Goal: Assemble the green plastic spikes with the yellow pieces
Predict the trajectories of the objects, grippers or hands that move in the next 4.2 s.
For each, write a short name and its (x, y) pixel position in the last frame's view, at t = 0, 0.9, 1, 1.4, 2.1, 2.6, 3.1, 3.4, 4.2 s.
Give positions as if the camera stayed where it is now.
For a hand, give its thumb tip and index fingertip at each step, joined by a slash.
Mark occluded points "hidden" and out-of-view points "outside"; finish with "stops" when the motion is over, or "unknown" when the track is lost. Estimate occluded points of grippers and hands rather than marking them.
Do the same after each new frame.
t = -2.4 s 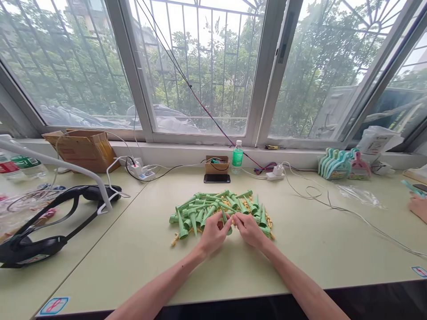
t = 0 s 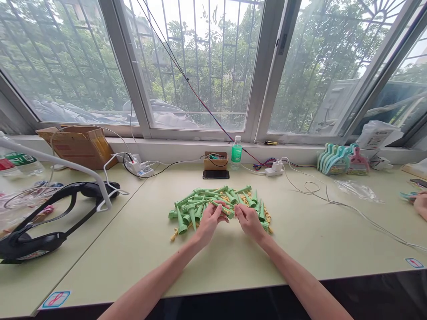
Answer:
green plastic spike: (228, 210) (229, 216) (229, 217) (230, 218) (230, 215) (231, 213) (232, 211) (237, 206) (251, 198)
left hand: (224, 204)/(225, 204) (227, 210)/(229, 219) (229, 210)/(229, 221) (231, 213)/(234, 220) (232, 214)/(234, 210) (231, 213)/(232, 211) (230, 212)/(231, 211) (231, 213)/(231, 211) (233, 218)/(234, 215)
right hand: (235, 206)/(238, 218) (227, 220)/(231, 220) (228, 221)/(231, 220) (229, 221)/(230, 222) (230, 218)/(235, 224) (231, 216)/(235, 222) (231, 213)/(238, 220) (236, 207)/(238, 211) (246, 199)/(245, 200)

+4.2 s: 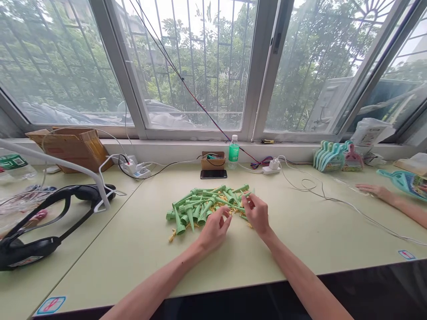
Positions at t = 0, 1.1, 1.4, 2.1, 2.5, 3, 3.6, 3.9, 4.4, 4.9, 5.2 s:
green plastic spike: (248, 196) (237, 206) (232, 215) (232, 206) (234, 181) (237, 185) stops
left hand: (231, 217)/(232, 214) (230, 224)/(233, 228) (229, 228)/(234, 231) (230, 231)/(236, 234) (232, 229)/(236, 233) (233, 229)/(236, 234) (232, 230)/(236, 235) (232, 231)/(235, 235) (231, 230)/(235, 235) (233, 240)/(227, 245) (235, 239)/(226, 244)
right hand: (244, 198)/(242, 199) (236, 207)/(235, 207) (230, 216)/(228, 215) (234, 207)/(233, 210) (236, 175)/(235, 179) (234, 177)/(239, 184) (234, 180)/(239, 185) (235, 186)/(239, 186) (233, 190)/(238, 193) (216, 211)/(221, 212) (215, 216)/(220, 213)

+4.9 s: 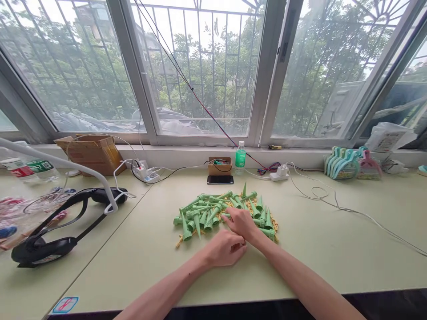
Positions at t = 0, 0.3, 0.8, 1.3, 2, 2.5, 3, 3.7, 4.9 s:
green plastic spike: (228, 215) (228, 215) (228, 215) (228, 219) (233, 206) (226, 220) (227, 219) (224, 208) (226, 212)
left hand: (241, 248)/(235, 254) (242, 248)/(234, 252) (244, 246)/(235, 256) (245, 245)/(235, 255) (245, 239)/(237, 251) (227, 210)/(229, 220) (228, 210)/(230, 220) (226, 208)/(225, 215) (233, 215)/(230, 218)
right hand: (224, 217)/(228, 218) (222, 222)/(227, 219) (225, 223)/(228, 220) (222, 222)/(225, 218) (233, 210)/(233, 202) (231, 223)/(226, 213) (231, 222)/(225, 213) (234, 218)/(232, 215) (240, 221)/(239, 221)

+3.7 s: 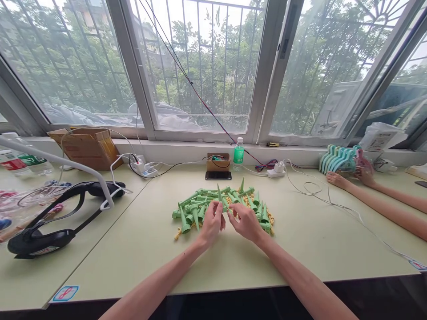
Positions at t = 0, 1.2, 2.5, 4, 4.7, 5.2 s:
green plastic spike: (222, 201) (225, 204) (226, 206) stops
left hand: (223, 203)/(222, 210) (230, 209)/(227, 212) (232, 211)/(227, 214) (230, 210)/(227, 217) (230, 210)/(230, 214) (230, 210)/(229, 214)
right hand: (231, 213)/(228, 209) (236, 216)/(235, 216) (233, 210)/(235, 215) (236, 206)/(237, 214) stops

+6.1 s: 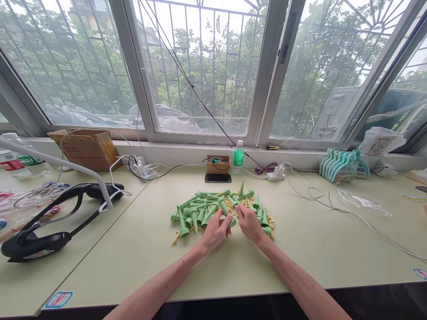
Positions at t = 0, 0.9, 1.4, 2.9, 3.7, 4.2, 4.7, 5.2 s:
green plastic spike: (228, 213) (228, 214) (228, 214) (228, 213) (228, 215) (230, 214) (235, 218) (237, 226)
left hand: (233, 215)/(234, 214) (235, 218)/(234, 220) (234, 216)/(232, 219) (233, 220)/(233, 223) (234, 220)/(235, 220) (235, 218)/(230, 211) (231, 212)/(230, 215) (234, 216)/(228, 218)

